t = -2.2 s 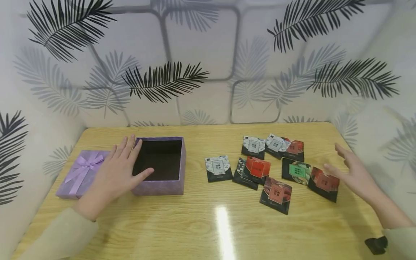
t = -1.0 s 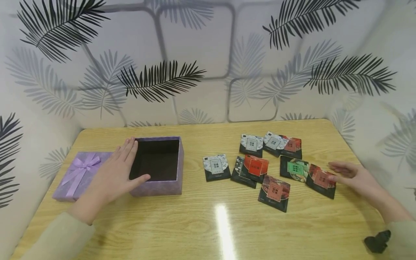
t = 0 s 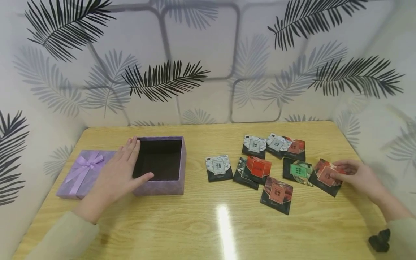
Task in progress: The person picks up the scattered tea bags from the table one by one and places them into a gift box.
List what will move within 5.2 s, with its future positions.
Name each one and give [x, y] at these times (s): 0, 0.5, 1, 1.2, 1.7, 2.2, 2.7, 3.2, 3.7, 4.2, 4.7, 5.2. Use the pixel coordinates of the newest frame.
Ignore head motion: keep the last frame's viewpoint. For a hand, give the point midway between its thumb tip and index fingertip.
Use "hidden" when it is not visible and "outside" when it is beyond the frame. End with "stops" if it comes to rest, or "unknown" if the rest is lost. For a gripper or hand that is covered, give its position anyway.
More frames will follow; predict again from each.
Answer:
reddish-brown and black tea bag: [326, 178] [327, 159] [297, 143] [283, 140] [242, 130] [201, 127] [167, 140] [157, 155] [155, 165] [158, 168] [160, 170] [160, 170]
right hand: [322, 167] [321, 146] [295, 130] [282, 125] [245, 117] [208, 114] [175, 125] [165, 141] [160, 154] [162, 156] [165, 147] [195, 137]

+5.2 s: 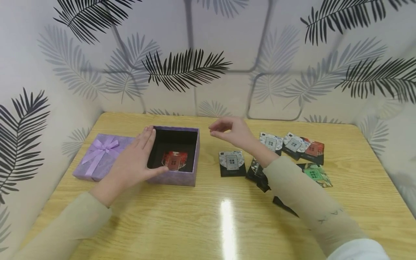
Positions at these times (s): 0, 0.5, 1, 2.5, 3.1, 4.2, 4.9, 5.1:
white and black tea bag: [232, 163] [232, 163] [232, 163] [232, 155] [226, 129] [174, 144] [173, 157] [174, 158]
right hand: [211, 131] [229, 138] [233, 148] [232, 146] [229, 118] [182, 129] [178, 145] [178, 147]

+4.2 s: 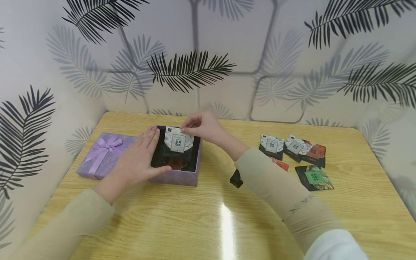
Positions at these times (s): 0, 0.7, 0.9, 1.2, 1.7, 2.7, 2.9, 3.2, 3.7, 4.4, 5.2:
white and black tea bag: [178, 144] [176, 157] [177, 158] [177, 161] stops
right hand: [185, 130] [181, 145] [181, 147] [181, 149] [181, 141] [246, 114] [256, 116] [268, 120] [274, 128] [275, 136] [269, 142]

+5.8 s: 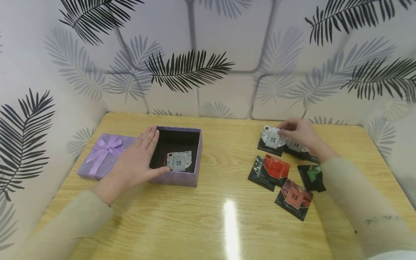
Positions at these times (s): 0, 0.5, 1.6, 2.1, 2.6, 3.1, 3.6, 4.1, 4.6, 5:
white and black tea bag: [272, 141] [257, 125] [197, 118] [181, 139] [176, 153] [175, 160] [176, 161] stops
right hand: [273, 130] [260, 115] [206, 106] [189, 126] [183, 139] [181, 148] [181, 148] [197, 139] [240, 132] [258, 137]

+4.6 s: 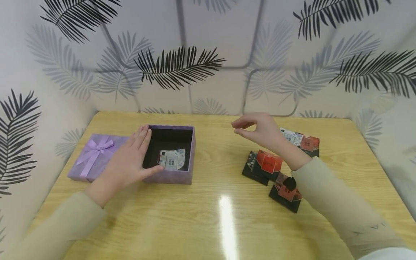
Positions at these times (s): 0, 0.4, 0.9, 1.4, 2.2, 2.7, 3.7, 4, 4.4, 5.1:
bright red and black tea bag: [268, 165] [268, 165] [268, 165] [268, 165] [269, 164] [269, 161] [244, 138] [223, 130] [197, 124] [172, 132]
right hand: [233, 129] [251, 133] [267, 143] [270, 151] [265, 159] [266, 155] [245, 126] [225, 118] [202, 112] [177, 119]

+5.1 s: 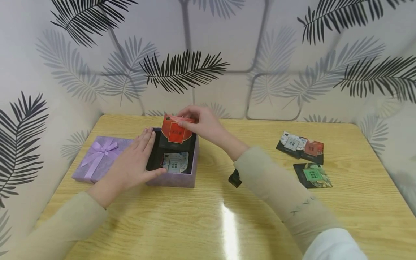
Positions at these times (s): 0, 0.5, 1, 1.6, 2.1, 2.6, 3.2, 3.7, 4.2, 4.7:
bright red and black tea bag: [176, 134] [172, 148] [173, 156] [172, 160] [179, 164] stops
right hand: [181, 121] [178, 137] [178, 146] [179, 149] [179, 144] [201, 134] [243, 135] [260, 146] [265, 157] [262, 161]

